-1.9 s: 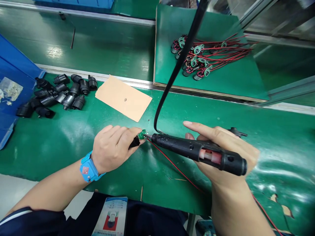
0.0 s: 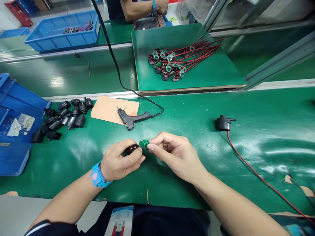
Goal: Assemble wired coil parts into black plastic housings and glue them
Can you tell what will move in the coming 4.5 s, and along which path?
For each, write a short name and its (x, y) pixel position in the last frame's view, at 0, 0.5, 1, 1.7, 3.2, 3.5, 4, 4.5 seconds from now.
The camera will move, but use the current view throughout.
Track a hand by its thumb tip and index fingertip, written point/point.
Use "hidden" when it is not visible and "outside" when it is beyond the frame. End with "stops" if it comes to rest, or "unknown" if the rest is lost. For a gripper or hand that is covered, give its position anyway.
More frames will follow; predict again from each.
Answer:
black housing with wired coil and green board: (132, 150) (135, 153) (136, 149) (138, 146) (141, 146) (139, 144) (190, 132) (214, 120)
left hand: (141, 155)/(142, 153) (143, 154)/(138, 150) (143, 153)/(141, 139) (143, 151)/(146, 140) (145, 152)/(143, 140) (142, 151)/(142, 138) (194, 146)/(190, 128) (225, 153)/(222, 122)
right hand: (146, 148)/(150, 149) (147, 151)/(146, 150) (149, 149)/(146, 148) (151, 157)/(144, 148) (144, 151)/(145, 144) (148, 162)/(148, 146) (235, 179)/(233, 173) (249, 139)/(243, 132)

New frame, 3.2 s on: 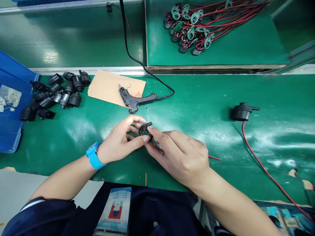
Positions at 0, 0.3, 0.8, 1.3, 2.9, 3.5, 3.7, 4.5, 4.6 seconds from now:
black housing with wired coil and green board: (145, 130) (142, 128) (202, 119) (232, 107) stops
black plastic housing: hidden hidden hidden hidden (92, 94) (144, 136) (148, 138) (153, 146) (149, 140)
coil with green board and red wire: hidden hidden hidden hidden (157, 126) (165, 124) (166, 139) (156, 145) (156, 140)
left hand: (149, 138)/(147, 124) (146, 136)/(146, 122) (203, 133)/(202, 114) (246, 143)/(253, 106) (77, 78)/(100, 90) (152, 144)/(149, 132) (154, 148)/(155, 134) (157, 155)/(159, 139) (156, 152)/(157, 138)
right hand: (149, 137)/(150, 129) (152, 149)/(154, 132) (242, 169)/(240, 163) (277, 129)/(270, 120) (165, 125)/(157, 124) (164, 130)/(163, 120) (167, 146)/(163, 132) (171, 139)/(163, 134) (168, 140)/(159, 134)

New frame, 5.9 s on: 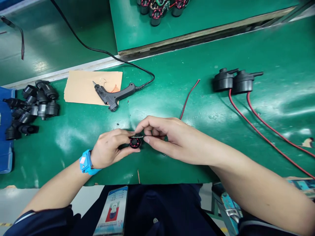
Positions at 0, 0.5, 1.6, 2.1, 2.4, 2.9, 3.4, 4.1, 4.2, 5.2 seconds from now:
black hot glue gun: (112, 97) (112, 97) (112, 97) (112, 97) (112, 97) (109, 98) (173, 126) (149, 138) (152, 138) (105, 94)
black plastic housing: (134, 142) (132, 142) (113, 138) (109, 145) (105, 145) (99, 137) (99, 137) (101, 138) (101, 139) (90, 144)
coil with green board and red wire: (135, 142) (135, 141) (115, 137) (111, 144) (108, 144) (101, 136) (101, 135) (103, 137) (103, 137) (92, 142)
left hand: (139, 152)/(132, 145) (140, 152)/(125, 141) (126, 143)/(118, 122) (127, 147)/(121, 134) (124, 147)/(117, 134) (114, 135)/(107, 126) (111, 134)/(105, 125) (113, 135)/(105, 127) (113, 135)/(106, 126) (106, 139)/(97, 130)
right hand: (147, 139)/(137, 136) (147, 137)/(140, 135) (130, 140)/(139, 145) (125, 154)/(138, 157) (123, 154)/(132, 143) (124, 95)/(111, 89) (152, 109)/(152, 89) (151, 114)/(129, 97) (152, 115)/(132, 100) (112, 108)/(105, 96)

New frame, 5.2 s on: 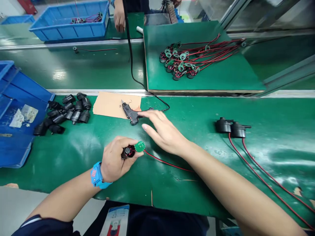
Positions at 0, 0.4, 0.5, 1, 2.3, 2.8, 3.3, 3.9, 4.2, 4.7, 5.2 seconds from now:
black plastic housing: (128, 152) (135, 148) (139, 149) (141, 154) (141, 147) (139, 145) (145, 148) (139, 142) (190, 138) (229, 122) (229, 124)
coil with green board and red wire: (130, 151) (136, 147) (142, 147) (144, 151) (142, 148) (140, 147) (145, 151) (140, 145) (191, 140) (228, 124) (230, 126)
left hand: (142, 151)/(137, 142) (140, 154)/(142, 136) (142, 154)/(145, 143) (148, 158)/(145, 152) (145, 149)/(146, 142) (143, 149)/(142, 135) (148, 154)/(149, 143) (142, 148)/(143, 138) (187, 143)/(189, 132) (226, 130)/(225, 116) (186, 72)/(179, 67)
right hand: (144, 127)/(138, 116) (152, 146)/(152, 147) (155, 145)/(155, 146) (157, 148)/(152, 147) (155, 153)/(154, 146) (148, 159)/(148, 157) (147, 154)/(149, 148) (200, 188)/(192, 177) (255, 197)/(247, 186) (292, 182)/(287, 171) (285, 176)/(291, 172)

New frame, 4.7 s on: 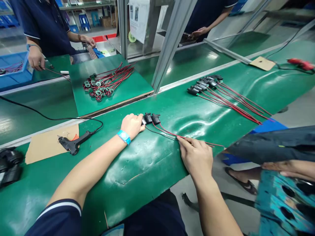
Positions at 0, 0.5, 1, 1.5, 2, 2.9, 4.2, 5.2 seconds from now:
coil with green board and red wire: hidden hidden (86, 133) (79, 174) (87, 181) (95, 170) (97, 171) (100, 170)
left hand: (145, 126)/(142, 117) (104, 99)/(98, 96) (95, 134)/(84, 125) (87, 176)/(82, 165) (83, 170)/(99, 167) (21, 172)/(6, 176) (105, 177)/(101, 167) (105, 175)/(103, 166)
right hand: (182, 143)/(178, 138) (176, 142)/(177, 138) (127, 148)/(122, 141) (96, 172)/(90, 172) (93, 172)/(84, 173) (97, 174)/(91, 165) (99, 177)/(95, 167) (105, 171)/(97, 163)

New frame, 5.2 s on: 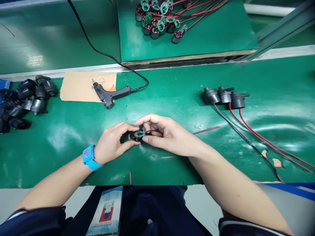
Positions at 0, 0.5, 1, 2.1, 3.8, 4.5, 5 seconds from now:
black hot glue gun: (108, 96) (108, 96) (108, 96) (161, 99) (121, 110) (99, 95) (99, 95)
coil with green board and red wire: (137, 136) (139, 137) (122, 132) (102, 128) hidden (95, 137) (108, 135)
black plastic housing: (133, 136) (131, 138) (119, 135) (99, 131) hidden (93, 140) (106, 137)
left hand: (140, 142)/(138, 131) (139, 142)/(143, 132) (128, 134)/(125, 122) (114, 127)/(107, 117) unknown
right hand: (144, 139)/(136, 127) (140, 142)/(136, 126) (130, 132)/(132, 134) (144, 107)/(149, 84) (129, 115)/(123, 95) (114, 109)/(106, 105) (120, 134)/(129, 131)

